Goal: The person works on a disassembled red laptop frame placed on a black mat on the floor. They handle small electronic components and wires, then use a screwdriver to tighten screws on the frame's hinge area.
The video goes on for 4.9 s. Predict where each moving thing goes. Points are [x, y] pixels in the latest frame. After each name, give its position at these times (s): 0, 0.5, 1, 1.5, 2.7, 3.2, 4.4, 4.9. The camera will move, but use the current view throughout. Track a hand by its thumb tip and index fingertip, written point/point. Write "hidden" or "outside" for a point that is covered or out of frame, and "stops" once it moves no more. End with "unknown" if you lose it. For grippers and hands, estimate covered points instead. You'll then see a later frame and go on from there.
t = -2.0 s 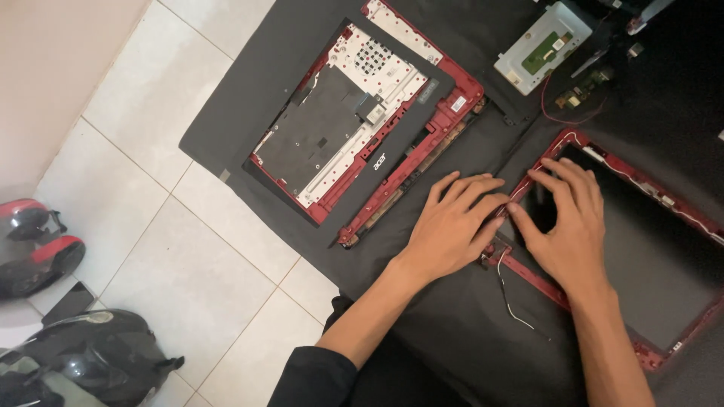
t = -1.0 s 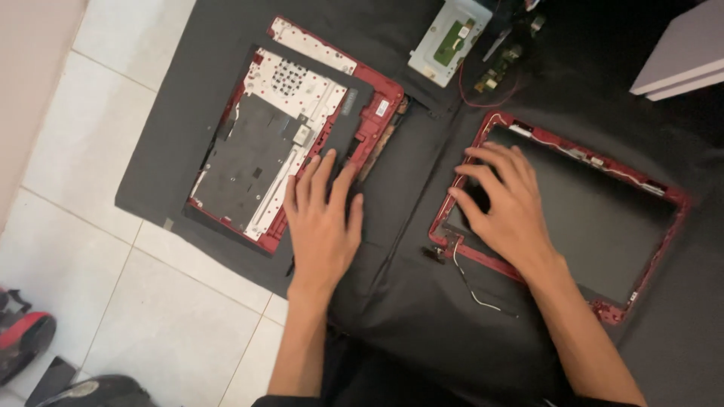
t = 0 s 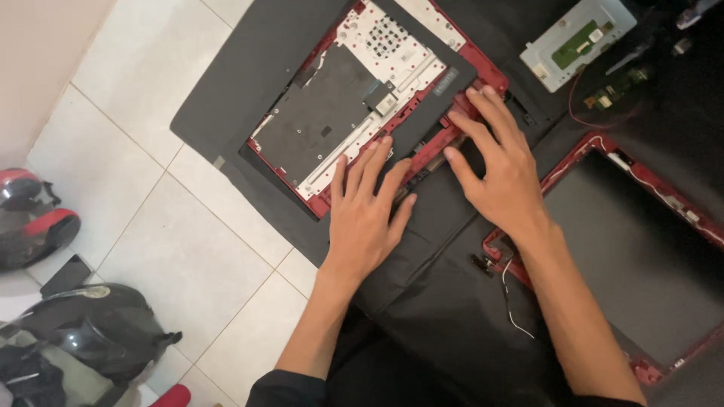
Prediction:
left hand: [412, 199]/[407, 160] [412, 195]/[407, 157] [414, 196]/[410, 157] [414, 196]/[411, 156] [590, 279]/[624, 230] [658, 324]/[708, 290] outside outside
right hand: [450, 151]/[454, 116] [455, 167]/[455, 121] [458, 168]/[457, 122] [459, 167]/[459, 122] [657, 317]/[702, 287] [698, 353]/outside outside outside

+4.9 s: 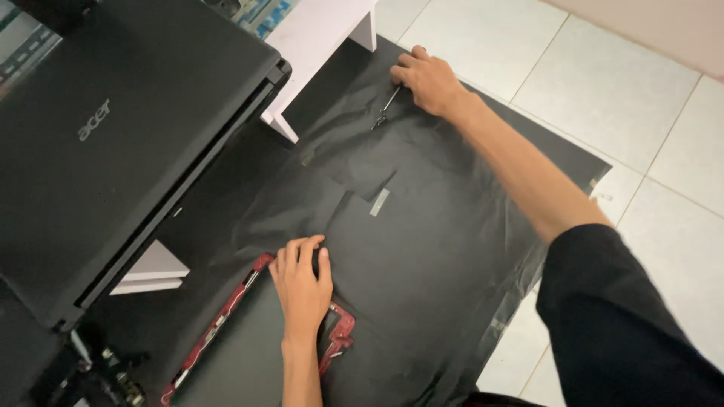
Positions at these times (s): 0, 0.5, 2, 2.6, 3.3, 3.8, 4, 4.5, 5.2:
black-handled screwdriver with screws clustered on its shaft: [395, 94] [370, 155] [225, 394] [213, 406] outside outside outside outside outside
left hand: [325, 251]/[321, 239] [314, 256]/[311, 243] [211, 406]/[215, 406] outside outside outside outside outside outside
right hand: [412, 84]/[398, 80] [386, 152]/[380, 148] [257, 351]/[251, 345] [250, 355]/[246, 349] [247, 337]/[247, 337] [249, 343]/[247, 340] [246, 348]/[243, 344] [240, 394]/[238, 389] outside

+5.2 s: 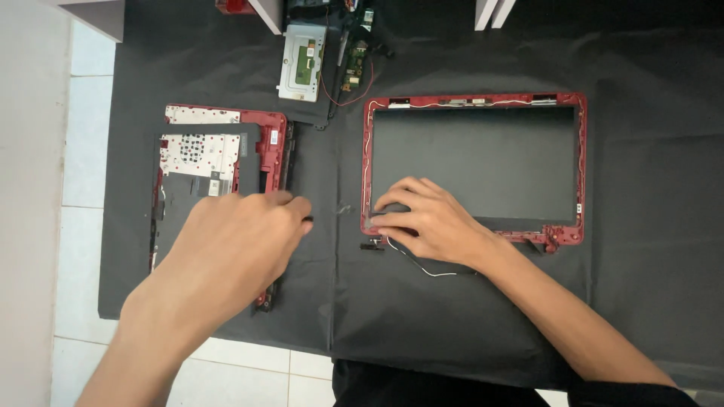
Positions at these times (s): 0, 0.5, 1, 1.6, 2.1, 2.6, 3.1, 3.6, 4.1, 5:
black-handled screwdriver with screws clustered on its shaft: [320, 215] [333, 208] hidden hidden hidden hidden hidden hidden hidden [309, 145]
left hand: [306, 234]/[285, 231] [319, 222]/[304, 222] [325, 235]/[328, 224] [335, 228]/[335, 217] [341, 221]/[329, 217] [341, 225]/[340, 214] [348, 220]/[340, 212] [336, 216]/[321, 215] [332, 211]/[327, 206] [288, 142]/[276, 133]

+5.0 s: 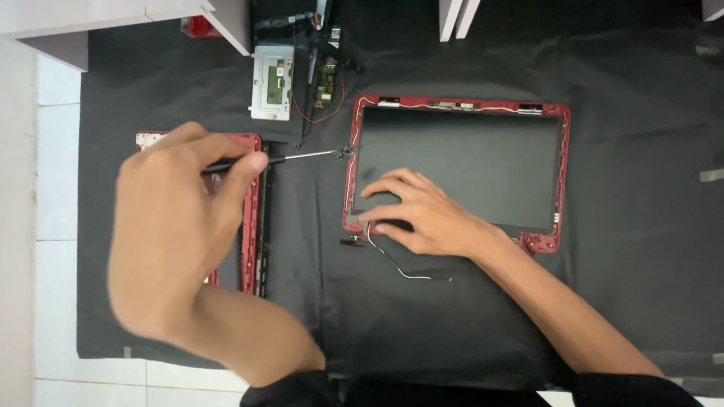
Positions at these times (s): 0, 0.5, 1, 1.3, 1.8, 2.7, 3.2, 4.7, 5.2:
black-handled screwdriver with screws clustered on its shaft: [283, 159] [294, 165] [329, 184] [330, 184] [324, 185] [324, 187] [325, 189] [310, 184] [313, 185]
left hand: [261, 158]/[249, 149] [277, 166]/[265, 157] [314, 180]/[304, 174] [314, 179]/[298, 175] [306, 179]/[293, 171] [303, 175]/[289, 177] [304, 177]/[289, 179] [288, 177]/[276, 177] [288, 174]/[274, 176]
right hand: [379, 234]/[364, 219] [387, 231]/[387, 228] [390, 205]/[383, 192] [390, 204]/[389, 193] [394, 199]/[391, 192] [393, 204]/[392, 191] [394, 202]/[394, 196] [396, 197]/[399, 191] [399, 191]/[398, 188]

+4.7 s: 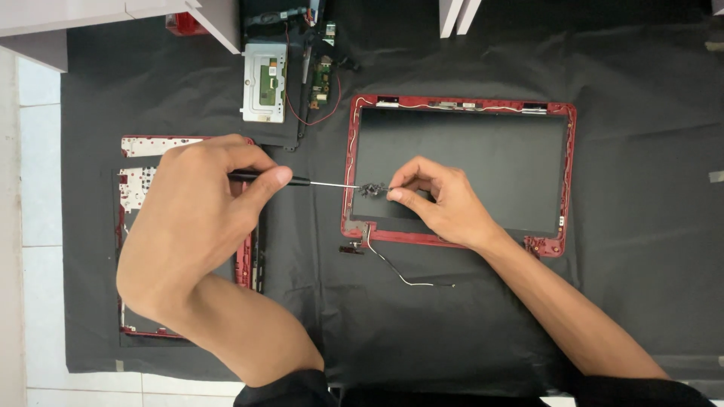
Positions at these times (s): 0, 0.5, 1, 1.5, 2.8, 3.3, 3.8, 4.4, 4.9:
black-handled screwdriver with screws clustered on its shaft: [308, 182] [310, 183] [317, 178] [320, 173] [328, 168] [338, 167] [340, 165] [343, 163] [344, 160]
left hand: [285, 175]/[272, 175] [284, 171]/[270, 174] [292, 163]/[277, 162] [298, 159]/[287, 159] [305, 161]/[303, 149] [315, 162]/[310, 149] [317, 158]/[310, 150] [321, 155]/[315, 150] [322, 152]/[314, 149]
right hand: [394, 195]/[396, 189] [397, 189]/[396, 186] [393, 199]/[388, 186] [393, 201]/[393, 189] [391, 203]/[393, 189] [396, 193]/[401, 182] [399, 186]/[399, 177] [398, 182]/[399, 175] [413, 170]/[416, 164]

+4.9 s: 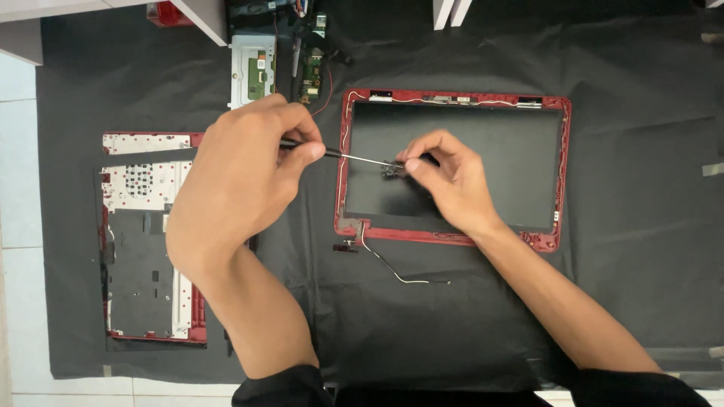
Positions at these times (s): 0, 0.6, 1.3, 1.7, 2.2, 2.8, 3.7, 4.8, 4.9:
black-handled screwdriver with screws clustered on its shaft: [339, 155] [314, 154] [312, 163] [311, 163] [314, 164] [336, 165] [294, 208] [331, 226] [334, 227]
left hand: [316, 148]/[309, 145] [283, 143]/[276, 138] [282, 154]/[275, 149] [287, 153]/[279, 148] [290, 152]/[280, 148] [316, 157]/[306, 152] [278, 202]/[266, 202] [299, 242]/[305, 221] [313, 236]/[287, 228]
right hand: [409, 165]/[411, 159] [407, 173]/[421, 162] [400, 181]/[412, 170] [395, 183]/[405, 171] [391, 184]/[400, 170] [391, 186]/[398, 168] [368, 229]/[349, 211] stops

